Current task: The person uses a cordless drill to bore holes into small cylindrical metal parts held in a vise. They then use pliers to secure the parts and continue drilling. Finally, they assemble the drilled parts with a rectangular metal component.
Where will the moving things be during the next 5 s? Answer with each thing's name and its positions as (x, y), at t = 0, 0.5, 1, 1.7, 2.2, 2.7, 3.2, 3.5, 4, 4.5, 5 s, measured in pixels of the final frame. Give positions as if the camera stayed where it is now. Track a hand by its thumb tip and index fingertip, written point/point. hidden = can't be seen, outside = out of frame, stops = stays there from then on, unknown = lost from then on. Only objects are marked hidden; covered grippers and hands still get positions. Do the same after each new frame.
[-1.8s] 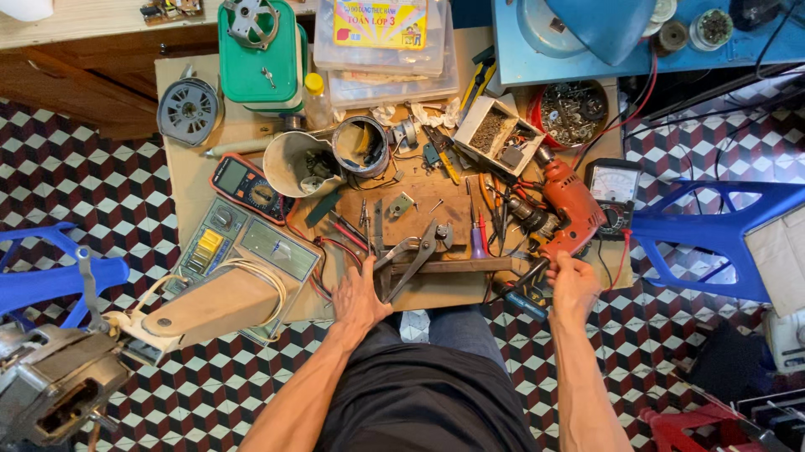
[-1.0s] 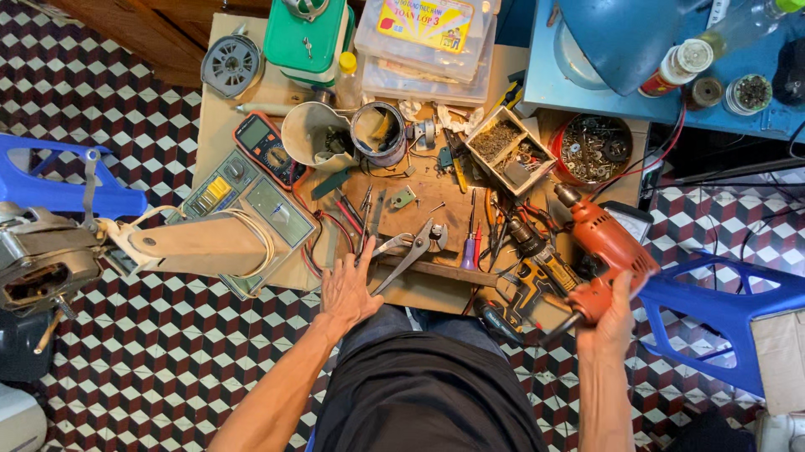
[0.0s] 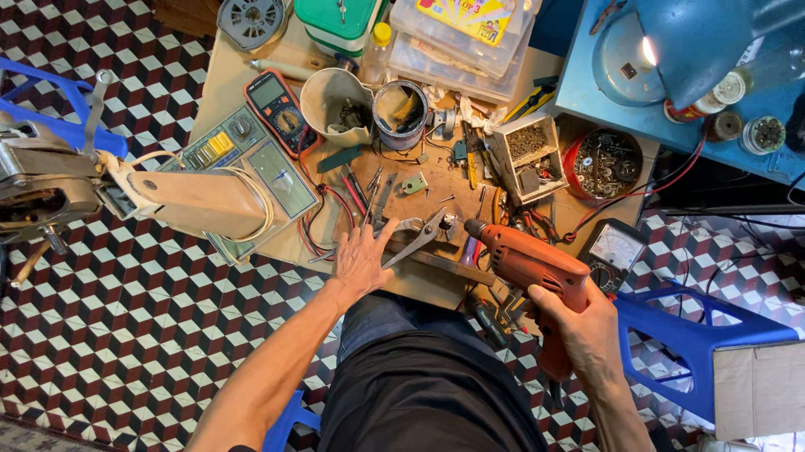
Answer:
orange electric drill: (535, 264) (524, 256) (502, 240) (481, 223) (479, 222) (471, 220) (474, 220) (479, 220) (471, 216) (466, 217) (474, 220)
left hand: (390, 273)/(395, 216) (398, 273)/(390, 230) (399, 277)/(391, 238) (396, 276)/(390, 238) (396, 275)/(392, 240) stops
right hand: (536, 290)/(543, 276) (525, 281)/(535, 265) (490, 263)/(525, 225) (469, 232)/(498, 216) (466, 231)/(495, 222) (457, 233)/(491, 223) (460, 233)/(491, 227) (467, 229)/(499, 220) (457, 226)/(492, 214) (449, 226)/(483, 215) (458, 229)/(490, 221)

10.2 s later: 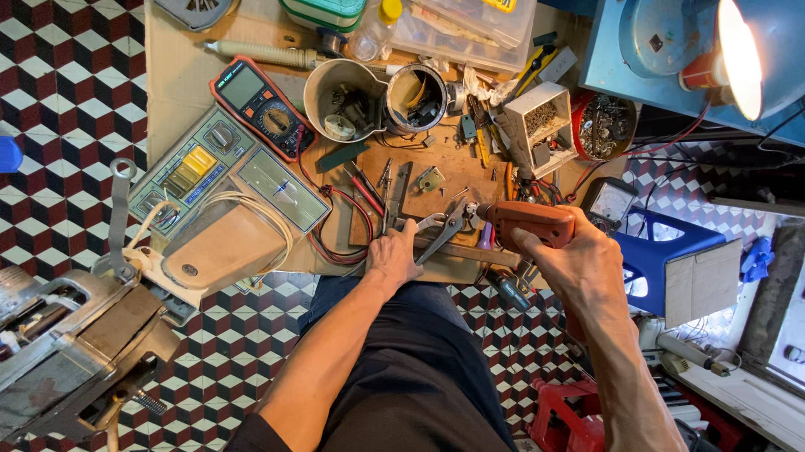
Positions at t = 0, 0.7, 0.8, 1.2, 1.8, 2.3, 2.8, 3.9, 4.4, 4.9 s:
orange electric drill: (532, 226) (550, 221) (563, 225) (550, 235) (548, 236) (545, 230) (538, 229) (537, 228) (529, 226) (526, 226)
right hand: (519, 236)/(543, 221) (541, 243)/(565, 221) (556, 244)/(581, 222) (549, 251)/(569, 233) (543, 253)/(566, 233) (538, 241)/(558, 221) (530, 242)/(551, 220) (525, 239)/(545, 225) (520, 244)/(546, 218) (517, 245)/(540, 219)

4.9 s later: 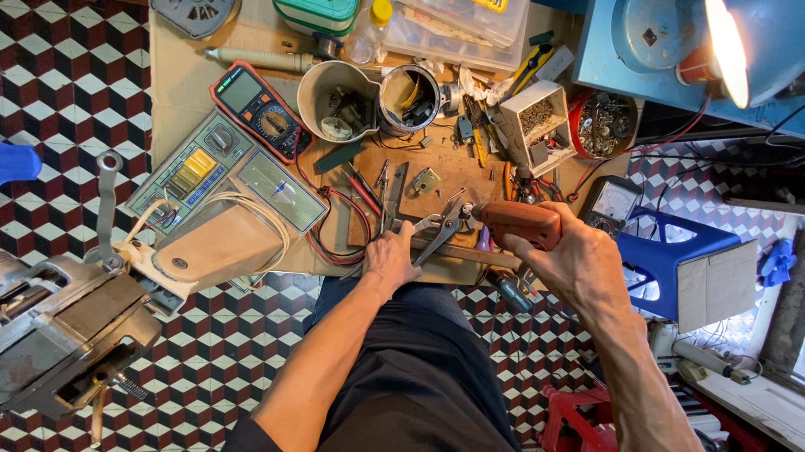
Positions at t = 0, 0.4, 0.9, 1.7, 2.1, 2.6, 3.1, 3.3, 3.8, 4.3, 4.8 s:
orange electric drill: (521, 223) (522, 225) (530, 223) (532, 222) (533, 229) (560, 250) (558, 248) (554, 245) (544, 241) (529, 226) (525, 218)
right hand: (511, 243)/(536, 217) (512, 243)/(542, 213) (519, 236)/(540, 221) (520, 232)/(542, 215) (524, 243)/(550, 226) (552, 264)/(581, 245) (552, 263)/(576, 244) (547, 263)/(571, 240) (536, 257)/(561, 233) (522, 243)/(546, 211) (516, 232)/(539, 209)

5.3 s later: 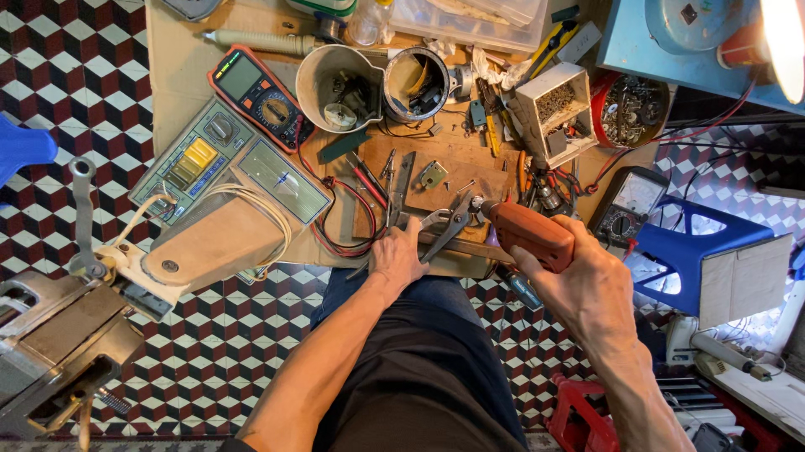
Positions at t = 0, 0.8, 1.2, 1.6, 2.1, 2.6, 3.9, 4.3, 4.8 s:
orange electric drill: (531, 232) (562, 247) (611, 273) (581, 239) (557, 215) stops
small metal cylinder: (477, 202) (477, 202) (477, 202) (477, 202) (477, 202) (484, 205) (561, 197) (558, 191) (508, 195)
left hand: (426, 266)/(411, 227) (423, 262)/(411, 231) (420, 262)/(410, 228) (415, 262)/(409, 227) (415, 258)/(410, 223) (416, 262)/(411, 223) (557, 224)/(545, 185) (566, 201)/(565, 175) (515, 204)/(503, 186)
right hand: (517, 255)/(555, 219) (555, 259)/(582, 244) (619, 286)/(635, 276) (612, 245)/(585, 233) (565, 227)/(576, 208) (480, 215)/(486, 195) (574, 199)/(550, 187) (554, 196)/(534, 191) (512, 194)/(491, 199)

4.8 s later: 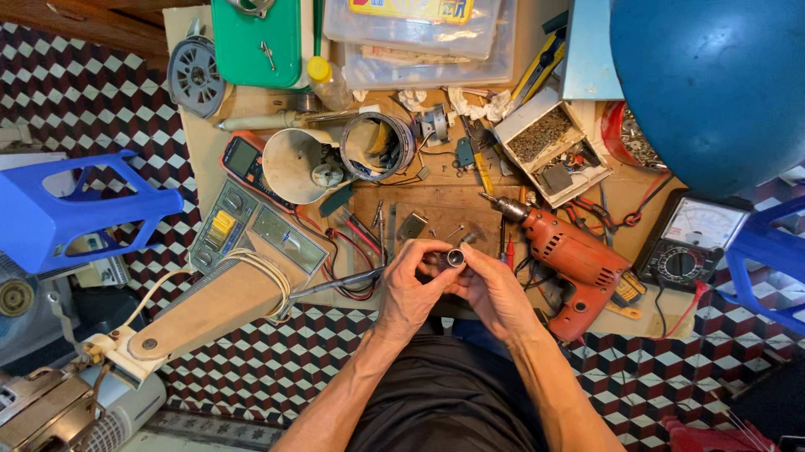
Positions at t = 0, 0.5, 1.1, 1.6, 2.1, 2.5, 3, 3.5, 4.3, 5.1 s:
small metal cylinder: (454, 257) (441, 258) (432, 277) (396, 275) (400, 260) (414, 265) (451, 268) (459, 278) (462, 286) (471, 292)
thin metal screw: (455, 231) (455, 231) (455, 231) (452, 237) (449, 235) (434, 262) hidden hidden hidden hidden
left hand: (459, 268)/(446, 249) (448, 265)/(432, 251) (415, 275)/(427, 274) (383, 268)/(397, 274) (385, 259)/(404, 255) (397, 261)/(417, 246) (447, 289)/(446, 258) (459, 296)/(449, 271) (464, 300)/(448, 282) (474, 308)/(462, 286)
right hand: (471, 251)/(451, 256) (460, 256)/(451, 257) (440, 281)/(442, 272) (457, 245)/(459, 230) (452, 250)/(461, 247) (426, 274)/(434, 266) (473, 286)/(464, 271) (480, 291)/(474, 278) (488, 292)/(484, 277) (496, 288)/(491, 269)

